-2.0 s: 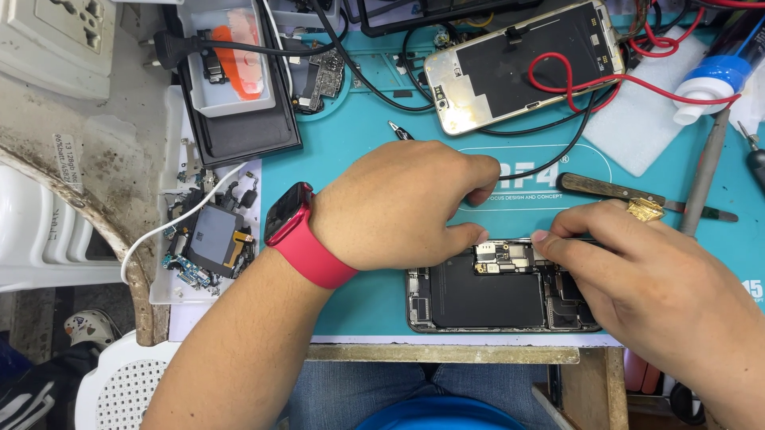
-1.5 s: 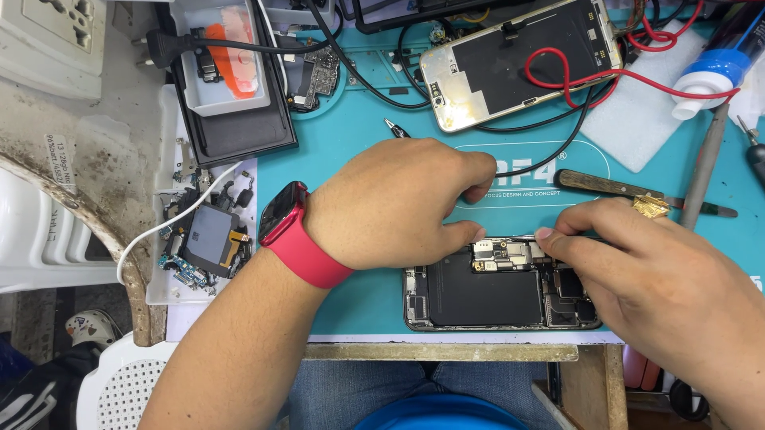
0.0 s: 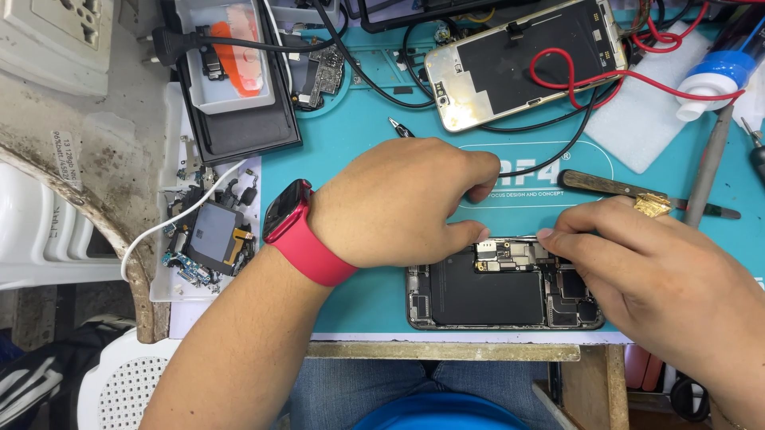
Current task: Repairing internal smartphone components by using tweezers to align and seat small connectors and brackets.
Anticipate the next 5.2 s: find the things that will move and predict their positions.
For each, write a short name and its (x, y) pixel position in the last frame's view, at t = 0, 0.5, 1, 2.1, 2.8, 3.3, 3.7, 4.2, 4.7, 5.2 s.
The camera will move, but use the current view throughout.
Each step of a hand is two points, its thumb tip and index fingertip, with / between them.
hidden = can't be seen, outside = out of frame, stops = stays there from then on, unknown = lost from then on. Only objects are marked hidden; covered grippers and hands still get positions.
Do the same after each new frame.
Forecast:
left hand: (478, 232)/(466, 204) (479, 230)/(465, 203) (485, 222)/(485, 210) (470, 219)/(462, 214) (476, 224)/(466, 214) stops
right hand: (570, 252)/(548, 239) (569, 252)/(545, 239) (581, 237)/(565, 235) (589, 245)/(566, 234) (583, 245)/(559, 241) (588, 243)/(559, 237) (576, 249)/(557, 242) (585, 245)/(556, 241) (575, 249)/(553, 243) (566, 248)/(546, 244)

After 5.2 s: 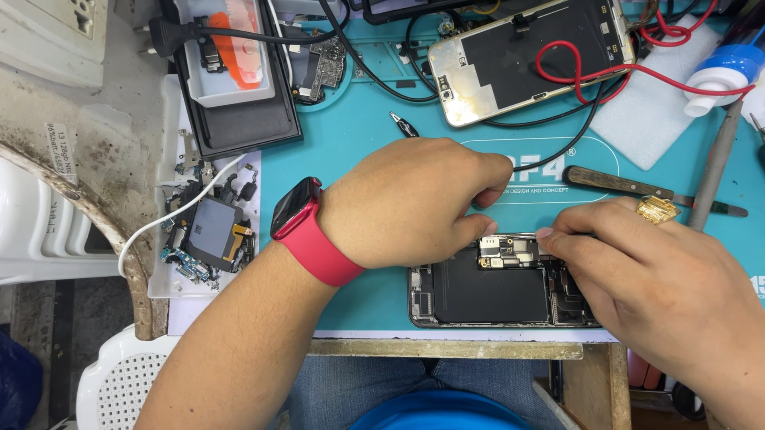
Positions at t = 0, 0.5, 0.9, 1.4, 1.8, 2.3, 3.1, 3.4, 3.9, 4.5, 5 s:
fine-tipped metal tweezers: (540, 235) (542, 235) (542, 235) (540, 236) (542, 235) (540, 236) (556, 225) (544, 230) (546, 229) (540, 228) (536, 227)
left hand: (482, 219)/(472, 210) (485, 224)/(472, 210) (482, 224)/(473, 210) (484, 223)/(470, 209) (483, 223)/(471, 209) (485, 225)/(471, 209) (487, 225)/(471, 209) (483, 170)/(480, 178) (472, 218)/(464, 203) (469, 189)/(485, 186) (485, 227)/(466, 190)

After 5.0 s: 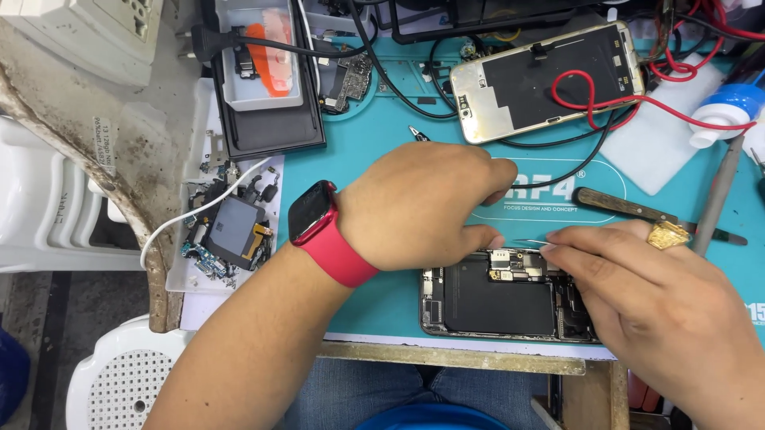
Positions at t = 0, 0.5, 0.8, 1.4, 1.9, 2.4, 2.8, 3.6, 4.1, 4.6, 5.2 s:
fine-tipped metal tweezers: (545, 244) (555, 243) (554, 243) (555, 243) (559, 243) (561, 243) (564, 244) (558, 244) (574, 245) stops
right hand: (579, 264)/(549, 249) (590, 257)/(556, 249) (587, 263)/(559, 248) (587, 263)/(564, 248) (593, 259)/(564, 247) (594, 261)/(569, 250) (592, 259)/(569, 247) (591, 268)/(564, 253) (611, 260)/(582, 247) (599, 260)/(579, 247) (600, 261)/(576, 246)

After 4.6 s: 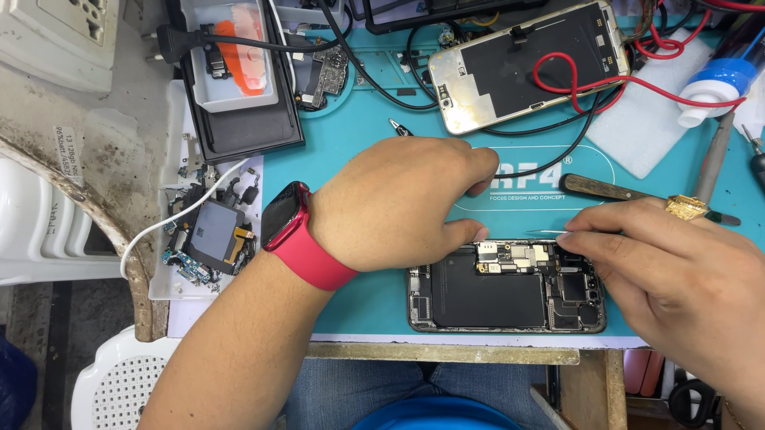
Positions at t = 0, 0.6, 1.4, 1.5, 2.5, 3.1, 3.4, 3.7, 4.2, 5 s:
fine-tipped metal tweezers: (559, 233) (561, 232) (552, 230) (559, 230) (557, 230) (549, 232) (554, 231) (580, 243) (566, 242) (562, 241)
right hand: (587, 247)/(566, 235) (588, 249)/(564, 234) (582, 244)/(558, 232) (590, 244)/(562, 234) (591, 244)/(566, 233) (582, 247)/(556, 238) (584, 246)/(564, 234) (604, 250)/(586, 235) (599, 249)/(572, 238) (592, 251)/(569, 237)

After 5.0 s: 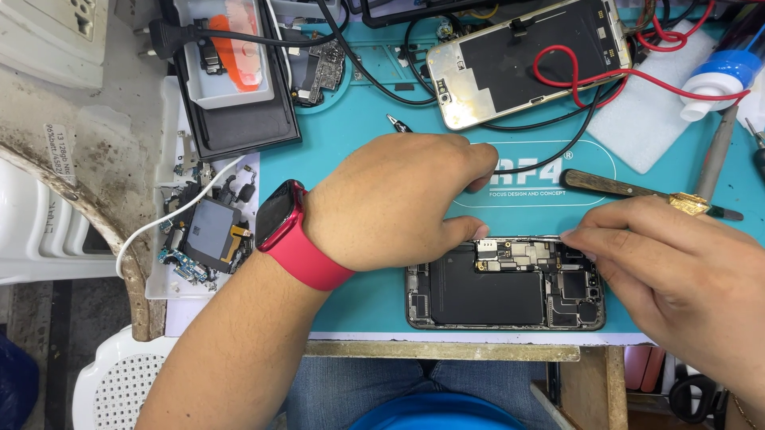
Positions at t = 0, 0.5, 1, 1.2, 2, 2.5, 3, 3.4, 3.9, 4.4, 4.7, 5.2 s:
opened smartphone with exposed battery and logic board: (506, 284) (506, 284) (506, 284) (505, 283) (535, 290) stops
fine-tipped metal tweezers: (562, 236) (559, 236) (559, 242) (597, 222) (589, 233) (567, 241) (556, 243) (552, 243) (555, 225) (554, 239) stops
left hand: (481, 232)/(464, 195) (481, 232)/(465, 197) (532, 238)/(499, 255) (515, 109)/(454, 156) (442, 205)/(423, 215) (460, 227)/(433, 230) (460, 231)/(438, 224) (463, 230)/(442, 219) (463, 232)/(446, 216) (473, 235)/(450, 214) stops
right hand: (593, 246)/(569, 232) (592, 241)/(564, 232) (584, 258)/(570, 250) (555, 269)/(589, 201) (608, 245)/(588, 217) (604, 250)/(577, 238) (591, 255)/(565, 241) (591, 253)/(564, 247) (594, 235)/(568, 221) (584, 256)/(563, 235) (579, 254)/(559, 242) (578, 254)/(560, 242)

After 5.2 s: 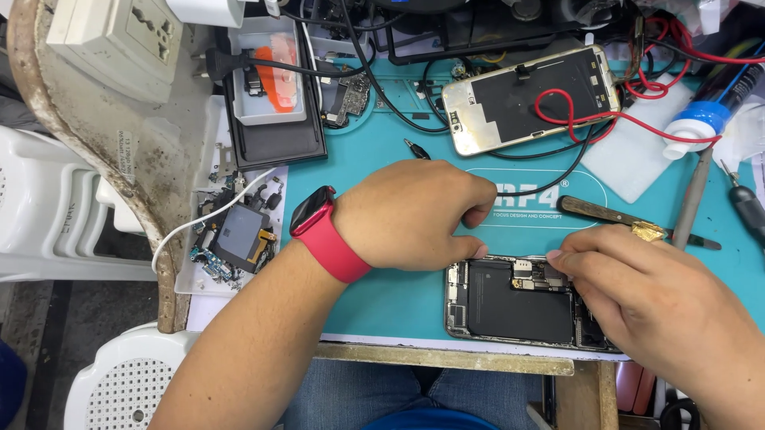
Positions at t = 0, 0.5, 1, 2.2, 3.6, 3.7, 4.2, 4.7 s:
fine-tipped metal tweezers: (550, 257) (550, 258) (554, 259) (566, 260) stops
right hand: (575, 272)/(558, 261) (580, 271)/(558, 262) (580, 273)/(565, 264) (593, 267)/(574, 265) (592, 274)/(577, 267) (592, 273)/(577, 268) (598, 265)/(581, 265) (601, 267)/(581, 262)

